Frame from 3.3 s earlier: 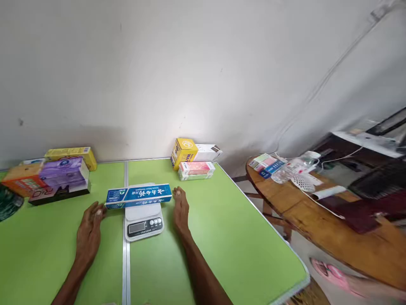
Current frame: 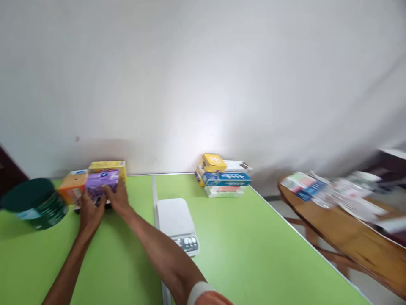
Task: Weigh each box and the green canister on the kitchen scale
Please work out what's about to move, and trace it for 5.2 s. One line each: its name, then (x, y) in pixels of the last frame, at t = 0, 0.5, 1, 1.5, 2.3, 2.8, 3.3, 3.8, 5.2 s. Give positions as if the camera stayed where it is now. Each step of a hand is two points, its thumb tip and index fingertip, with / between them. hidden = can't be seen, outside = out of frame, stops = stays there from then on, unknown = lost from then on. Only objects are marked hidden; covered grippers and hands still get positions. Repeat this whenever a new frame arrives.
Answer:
purple tissue pack: (102, 182) (103, 181) (121, 176) (184, 205) (179, 205) (179, 205) (181, 204) (233, 204) (245, 199)
left hand: (106, 193)/(93, 186) (113, 187)/(86, 187) unknown

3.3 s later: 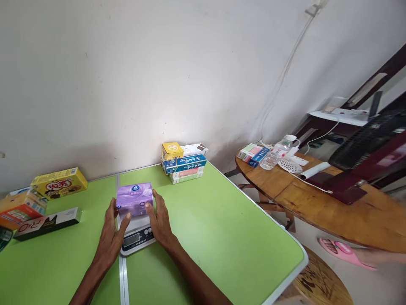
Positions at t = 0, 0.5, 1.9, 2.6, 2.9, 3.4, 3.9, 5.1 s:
purple tissue pack: (134, 199) (184, 187) (200, 179) stops
slim black and white box: (48, 224) (48, 224) (48, 224) (50, 240) (90, 228) (133, 208) (137, 208) (144, 205)
left hand: (129, 212)/(115, 198) (181, 205)/(169, 187) (31, 268)/(6, 263) (32, 244)/(25, 242) (66, 244)/(61, 233) (117, 222)/(110, 211) (103, 226)/(101, 219) (130, 223)/(117, 208)
right hand: (148, 204)/(151, 189) (188, 190)/(188, 181) (115, 254)/(120, 228) (64, 253)/(69, 232) (103, 237)/(103, 217) (145, 213)/(144, 200) (170, 199)/(168, 194) (166, 208)/(166, 195)

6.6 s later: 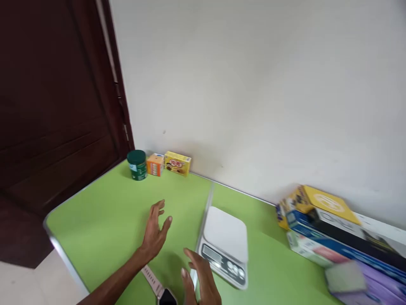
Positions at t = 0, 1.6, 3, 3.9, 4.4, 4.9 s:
green canister: (137, 164) (222, 205) (225, 212) (225, 212) (228, 209) (329, 267)
right hand: (176, 262)/(175, 242) (206, 218)/(233, 205) (258, 242)/(257, 228) (255, 241)/(257, 227) (216, 223)/(246, 207) (304, 276)/(353, 270)

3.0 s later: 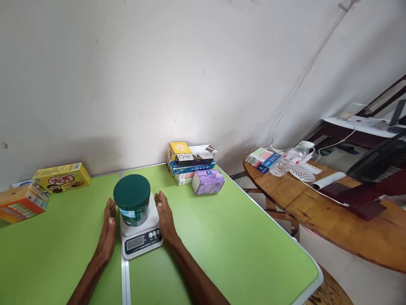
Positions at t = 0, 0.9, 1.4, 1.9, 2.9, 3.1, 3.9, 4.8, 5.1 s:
green canister: (133, 200) (133, 200) (132, 196) (187, 188) (199, 182) stops
orange wrapped pack: (22, 204) (22, 204) (22, 204) (22, 204) (22, 204) (22, 204) (18, 208) (91, 229) (140, 201)
right hand: (159, 203)/(159, 191) (157, 205)/(159, 191) (129, 216)/(143, 184) (182, 204)/(194, 181) (197, 203)/(211, 190) (184, 209)/(199, 190) (27, 217)/(41, 204) (99, 243)/(109, 218) (145, 210)/(148, 197)

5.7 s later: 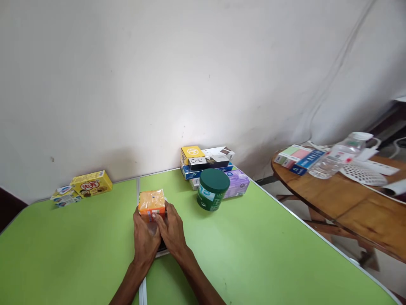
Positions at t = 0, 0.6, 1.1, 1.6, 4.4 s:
orange wrapped pack: (152, 204) (236, 203) stops
left hand: (159, 216)/(144, 208) (142, 215)/(132, 205) (128, 218)/(123, 213) (131, 213)/(124, 202) (81, 202)/(61, 203)
right hand: (157, 213)/(160, 200) (172, 210)/(174, 199) (182, 205)/(179, 204) (166, 209)/(171, 196) (102, 259)/(98, 257)

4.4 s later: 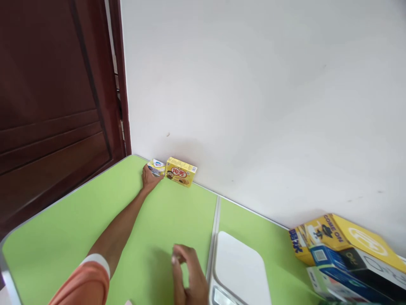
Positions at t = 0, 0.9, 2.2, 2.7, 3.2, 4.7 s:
small white and yellow soap box: (156, 168) (221, 244) (246, 258) (246, 256) (245, 258) (253, 266)
left hand: (162, 175)/(150, 165) (234, 268)/(203, 227) (238, 279)/(224, 222) (232, 268)/(231, 236) (232, 262)/(220, 220) (231, 264)/(211, 231)
right hand: (179, 261)/(173, 252) (226, 279)/(244, 256) (255, 282)/(277, 254) (251, 283)/(256, 253) (279, 296)/(283, 262) outside/(277, 279)

